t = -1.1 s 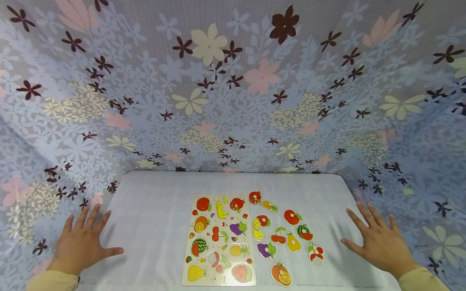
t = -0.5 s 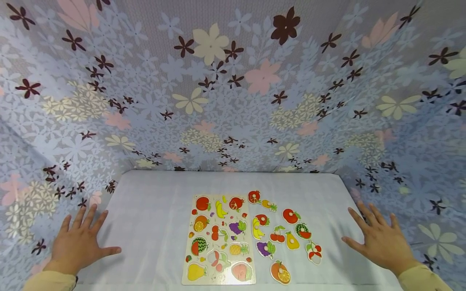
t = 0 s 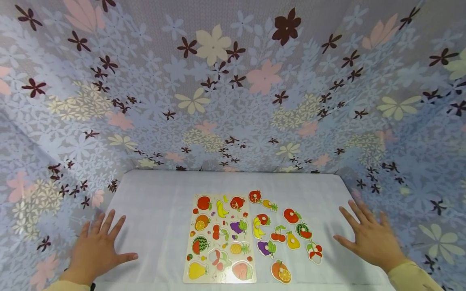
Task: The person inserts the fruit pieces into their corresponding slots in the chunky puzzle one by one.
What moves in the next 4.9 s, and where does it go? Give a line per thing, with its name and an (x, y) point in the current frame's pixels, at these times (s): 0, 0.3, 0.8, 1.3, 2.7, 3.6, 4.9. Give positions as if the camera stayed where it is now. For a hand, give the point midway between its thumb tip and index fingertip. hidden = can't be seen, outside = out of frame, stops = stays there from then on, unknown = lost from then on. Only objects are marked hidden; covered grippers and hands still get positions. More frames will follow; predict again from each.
yellow banana puzzle piece: (257, 229) (257, 229) (257, 229) (257, 229) (256, 223) (234, 209) (220, 206)
left hand: (138, 235) (163, 245) (194, 259) (200, 262) (201, 260) stops
right hand: (341, 221) (327, 222) (297, 224) (266, 230) (259, 226) (238, 214) (224, 210)

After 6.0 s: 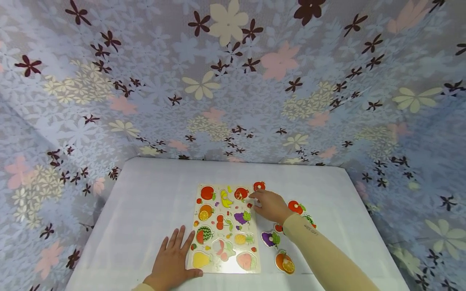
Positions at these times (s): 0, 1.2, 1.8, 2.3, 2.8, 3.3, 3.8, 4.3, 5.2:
purple eggplant puzzle piece: (270, 239) (270, 239) (269, 237) (269, 234) (267, 232) (257, 221) (243, 218) stops
right hand: (257, 202) (275, 239) (274, 237) (273, 234) (272, 231) (262, 221) (251, 216) (247, 216) (247, 217)

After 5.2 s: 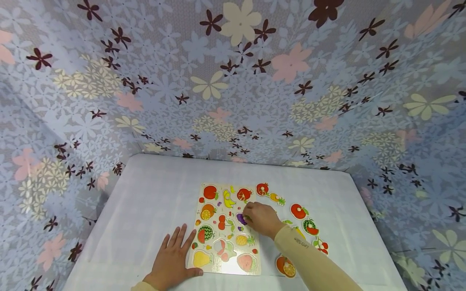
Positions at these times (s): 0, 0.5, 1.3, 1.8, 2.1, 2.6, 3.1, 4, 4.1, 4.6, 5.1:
right hand: (249, 218) (249, 218) (251, 220) (251, 220) (254, 217) (286, 221) (290, 228) (278, 217) (276, 216) (273, 214) (273, 213)

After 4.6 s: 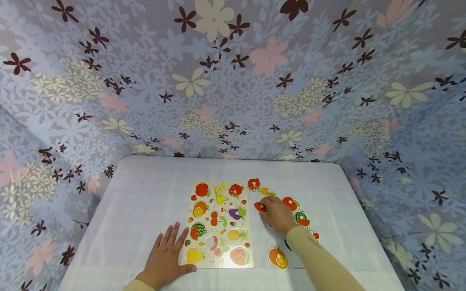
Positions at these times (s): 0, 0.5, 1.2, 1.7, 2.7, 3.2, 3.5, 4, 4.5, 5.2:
red strawberry puzzle piece: (261, 207) (261, 207) (260, 212) (252, 235) (239, 256) stops
right hand: (265, 208) (265, 207) (264, 214) (256, 236) (244, 258) (242, 256) (241, 256) (242, 256) (242, 256) (244, 254)

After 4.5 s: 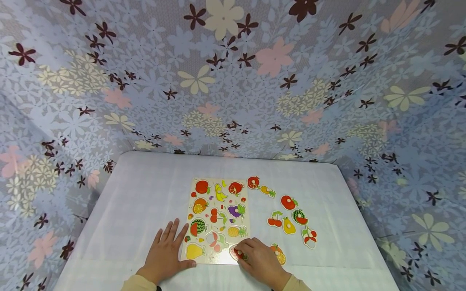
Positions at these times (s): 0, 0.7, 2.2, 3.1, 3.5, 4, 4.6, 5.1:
red cherries puzzle piece: (275, 220) (275, 220) (275, 220) (274, 220) (269, 220) (264, 220) stops
right hand: (242, 253) (244, 250) (277, 222) (280, 219) (277, 220) (271, 221) stops

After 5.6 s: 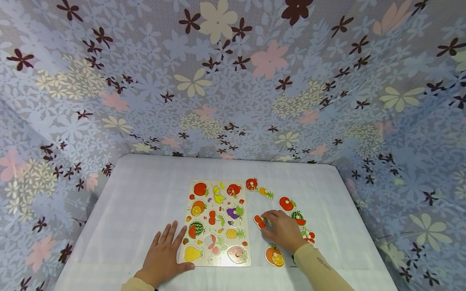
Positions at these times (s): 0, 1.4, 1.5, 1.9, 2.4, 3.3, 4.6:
red cherries puzzle piece: (261, 221) (216, 216) stops
right hand: (267, 221) (223, 216) (223, 216) (225, 217) (225, 220) (278, 223) (285, 224)

